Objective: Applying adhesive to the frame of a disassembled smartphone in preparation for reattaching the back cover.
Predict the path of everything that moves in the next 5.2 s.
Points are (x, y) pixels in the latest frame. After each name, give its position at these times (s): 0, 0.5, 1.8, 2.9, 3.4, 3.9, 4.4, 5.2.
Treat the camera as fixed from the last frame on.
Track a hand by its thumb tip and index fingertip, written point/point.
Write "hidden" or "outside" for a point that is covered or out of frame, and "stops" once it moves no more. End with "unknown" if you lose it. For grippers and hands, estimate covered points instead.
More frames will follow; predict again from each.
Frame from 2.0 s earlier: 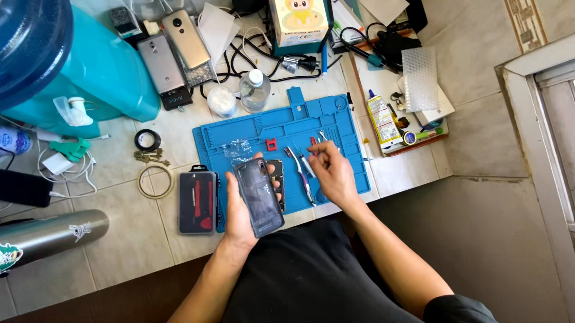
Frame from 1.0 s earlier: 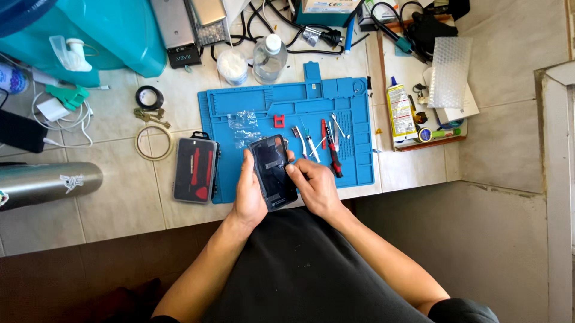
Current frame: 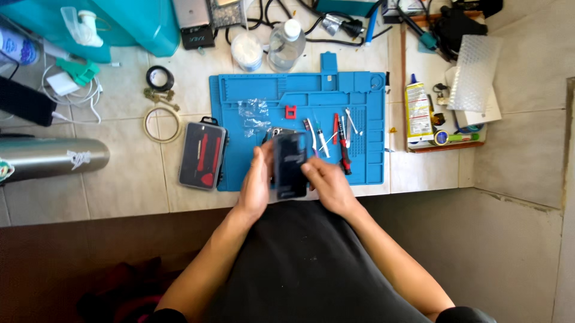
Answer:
black phone back cover: (290, 166) (321, 158) (309, 153) (289, 157) (287, 159) (292, 164) (291, 163) (282, 154)
opened smartphone body: (279, 134) (279, 134) (274, 151) (284, 157) stops
left hand: (259, 147)/(277, 132) (262, 148)/(258, 132) (264, 175)/(265, 150) (296, 165)/(289, 157) (293, 162)/(288, 158) (298, 168)/(292, 161) (299, 167)/(293, 157) (275, 158)/(283, 158)
right hand: (305, 165)/(305, 178) (327, 167)/(323, 165) (319, 158)/(313, 163) (307, 156)/(309, 162) (302, 158)/(307, 159) (309, 158)/(313, 163) (313, 149)/(316, 161) (310, 158)/(303, 171)

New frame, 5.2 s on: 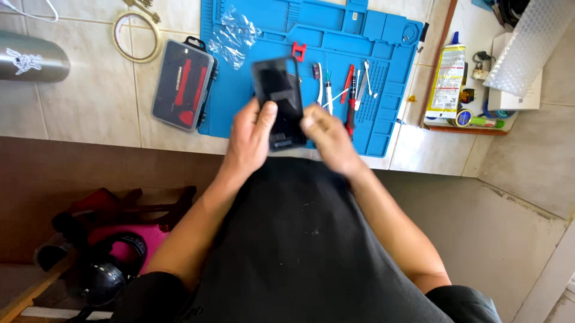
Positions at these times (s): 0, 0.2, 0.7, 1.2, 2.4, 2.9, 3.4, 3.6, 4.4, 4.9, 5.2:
black phone back cover: (279, 103) (292, 105) (299, 103) (338, 96) (384, 97) (401, 91) (392, 95) (392, 95) (383, 91) (272, 71) (242, 71)
black curved tweezers: (257, 88) (257, 88) (257, 88) (257, 88) (257, 88) (261, 89) (253, 83) (252, 83) (254, 86) (238, 79) (225, 72)
left hand: (270, 107)/(279, 109) (267, 103)/(282, 103) (277, 103)/(283, 106) (247, 98)/(266, 97) (251, 95)/(261, 119) (255, 108)/(250, 96) (248, 104)/(246, 93) (245, 105)/(245, 93) (247, 106)/(246, 94) (233, 95)/(228, 78) (221, 89)/(214, 71)
right hand: (312, 114)/(300, 129) (305, 119)/(310, 134) (326, 103)/(281, 117) (364, 100)/(310, 101) (382, 109)/(381, 115) (411, 113)/(396, 120) (394, 116)/(387, 116) (396, 120)/(394, 114) (397, 122)/(391, 126) (292, 102)/(289, 108) (275, 96)/(264, 101)

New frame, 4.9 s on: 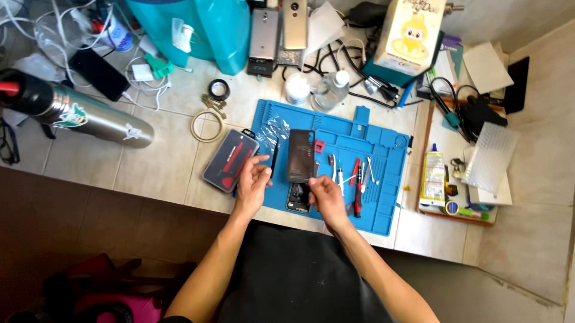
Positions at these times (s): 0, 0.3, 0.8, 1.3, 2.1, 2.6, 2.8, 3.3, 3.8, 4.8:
black phone back cover: (301, 156) (278, 154) stops
yellow and white glue tube: (434, 177) (434, 177) (434, 177) (434, 177) (434, 177) (434, 177) (434, 177) (434, 177) (434, 177) (433, 194)
black curved tweezers: (274, 160) (267, 154) (279, 164) (290, 174) (284, 151) stops
left hand: (269, 170)/(267, 158) (263, 165)/(259, 152) (274, 167)/(277, 154) (283, 181)/(288, 169) (284, 199)/(286, 187) (295, 208)/(296, 211) (290, 204)/(289, 194) (290, 202)/(290, 194) (316, 212)/(317, 202) (344, 226)/(347, 221)
right hand: (313, 180)/(311, 185) (300, 174)/(291, 178) (282, 193)/(276, 205) (290, 189)/(283, 193) (301, 189)/(301, 190) (332, 209)/(326, 220) (357, 211)/(354, 223) (367, 205)/(370, 212) (398, 212)/(407, 209) (436, 212)/(437, 218)

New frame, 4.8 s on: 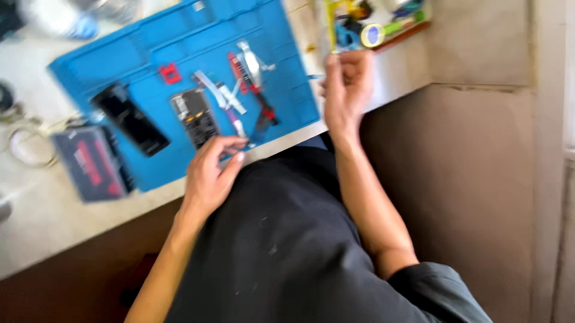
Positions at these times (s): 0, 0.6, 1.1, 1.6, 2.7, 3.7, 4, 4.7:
yellow and white glue tube: (329, 31) (232, 183) (205, 174) (220, 149) (233, 127) (238, 97) (223, 109) (214, 103)
small blue glue cap: hidden (173, 212) (157, 211) (153, 189) (163, 171) (111, 129) stops
left hand: (243, 152)/(246, 142) (181, 194)/(192, 190) (178, 204)/(179, 201) (176, 183)/(178, 178) (198, 161)/(193, 161) (158, 126)/(141, 120) (177, 151)/(160, 135) (175, 147)/(172, 129)
right hand: (337, 58)/(342, 65) (255, 157)/(262, 152) (249, 169)/(198, 144) (206, 151)/(213, 143) (214, 137)/(223, 122) (217, 95)/(225, 95) (198, 117)/(211, 118) (205, 131)/(206, 116)

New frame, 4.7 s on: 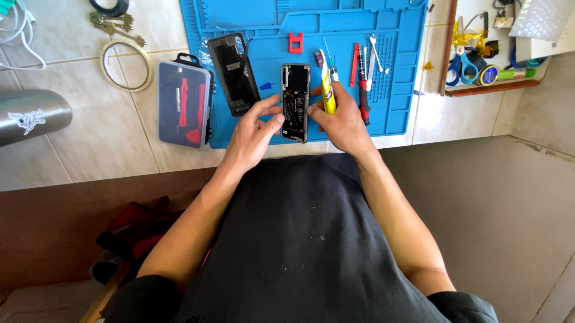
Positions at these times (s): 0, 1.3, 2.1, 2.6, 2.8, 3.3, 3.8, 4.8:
opened smartphone body: (295, 103) (295, 111) (319, 150) (315, 153) (315, 152) stops
yellow and white glue tube: (328, 88) (368, 94) (517, 38) (438, 5) (428, 7) (410, 13) (400, 20) (406, 34)
left hand: (283, 118)/(276, 99) (256, 83)/(322, 63) (289, 114)/(340, 83) (291, 118)/(343, 133) (290, 119)/(338, 119) (288, 117)/(338, 129) (286, 116)/(336, 129) (284, 112)/(340, 129)
right hand: (309, 112)/(313, 97) (322, 121)/(328, 99) outside/(492, 40) outside/(399, 29) outside/(391, 32) outside/(380, 39) outside/(380, 44) (396, 4)/(378, 60)

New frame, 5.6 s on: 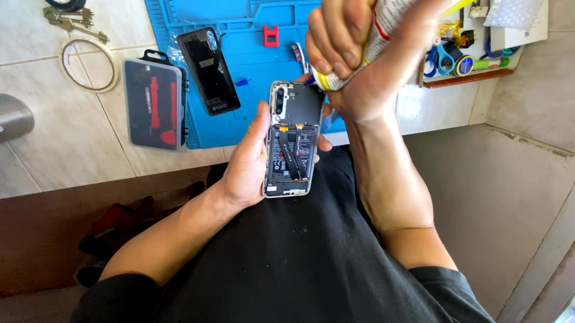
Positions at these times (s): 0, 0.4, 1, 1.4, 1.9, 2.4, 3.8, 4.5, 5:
opened smartphone body: (294, 139) (299, 141) (299, 144) (298, 144) (299, 143) (298, 141) (294, 132) (288, 122) (281, 109)
yellow and white glue tube: (386, 27) (421, 30) (463, 41) (456, 40) (446, 36) (449, 41) (453, 51) (434, 62) (417, 76)
left hand: (261, 104)/(311, 90) (266, 104)/(322, 97) (270, 114)/(317, 80) (267, 112)/(320, 91) (266, 109)/(316, 84) (264, 106)/(315, 80) (260, 97)/(309, 67) (248, 86)/(300, 54) (237, 73)/(294, 38)
right hand: (408, 7)/(359, 56) (514, 26)/(381, 17) outside/(427, 42) (571, 46)/(428, 45) (557, 46)/(419, 51) (568, 43)/(414, 71) outside/(429, 76) (531, 81)/(401, 93) (508, 94)/(383, 103)

